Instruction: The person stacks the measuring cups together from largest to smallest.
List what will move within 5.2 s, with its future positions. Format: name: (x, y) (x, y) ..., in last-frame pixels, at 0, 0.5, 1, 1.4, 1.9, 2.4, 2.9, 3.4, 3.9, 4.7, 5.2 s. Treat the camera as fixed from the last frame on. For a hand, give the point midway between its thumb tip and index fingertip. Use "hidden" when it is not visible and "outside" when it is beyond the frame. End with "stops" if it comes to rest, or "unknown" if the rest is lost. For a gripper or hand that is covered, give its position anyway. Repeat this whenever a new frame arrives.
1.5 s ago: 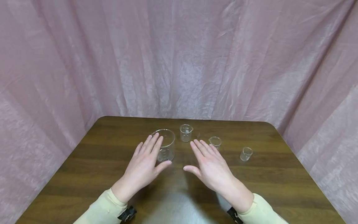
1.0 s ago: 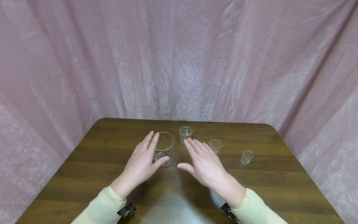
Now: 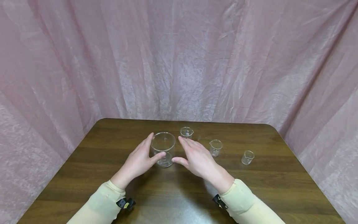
large glass beaker: (164, 149) (165, 150) (168, 152) (170, 154) (172, 155) (174, 157) (176, 161) (177, 162) (178, 164) (178, 167) (177, 167)
left hand: (157, 142) (159, 144) (162, 146) (164, 147) (166, 150) (168, 151) (171, 155) (174, 154) (176, 156) (177, 159) (176, 160)
right hand: (175, 148) (174, 148) (175, 150) (177, 151) (179, 153) (181, 153) (182, 154) (183, 154) (183, 156) (183, 160) (181, 161)

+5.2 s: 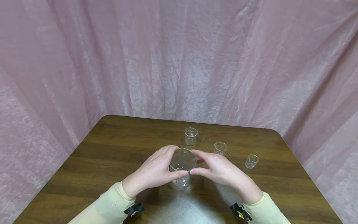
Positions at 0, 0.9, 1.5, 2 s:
right hand: (186, 161) (196, 151) (197, 143) (195, 138)

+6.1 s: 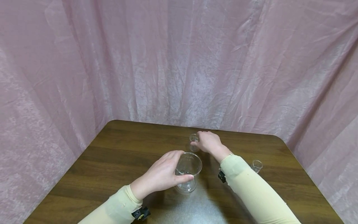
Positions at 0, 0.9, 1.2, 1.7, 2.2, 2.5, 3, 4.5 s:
medium glass beaker: (195, 142) (195, 144) (195, 143) (197, 144) (199, 145) (200, 146) (202, 147) (204, 147)
right hand: (194, 141) (194, 142) (194, 141) (195, 140) (197, 143) (198, 143) (199, 145) (201, 144)

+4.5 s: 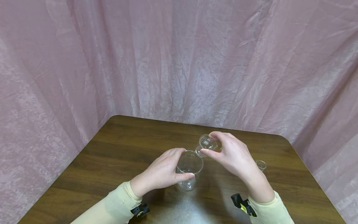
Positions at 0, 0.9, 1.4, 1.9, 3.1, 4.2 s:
medium glass beaker: (206, 146) (201, 151) (197, 156) (195, 159) (192, 164) (189, 165)
right hand: (204, 143) (198, 149) (194, 154) (192, 156) (189, 162) (186, 163)

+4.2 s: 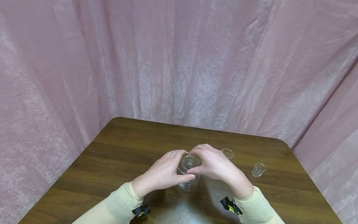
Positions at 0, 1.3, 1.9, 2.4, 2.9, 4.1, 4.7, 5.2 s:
medium glass beaker: (190, 166) (188, 170) (187, 172) stops
right hand: (187, 164) (187, 168) (187, 170) (188, 171) (188, 172) (187, 164) (194, 158) (201, 150)

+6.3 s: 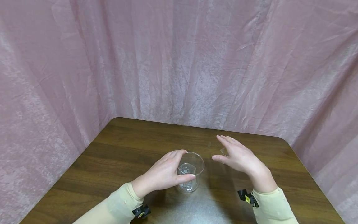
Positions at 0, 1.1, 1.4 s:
right hand: (212, 146) (222, 148) (223, 149)

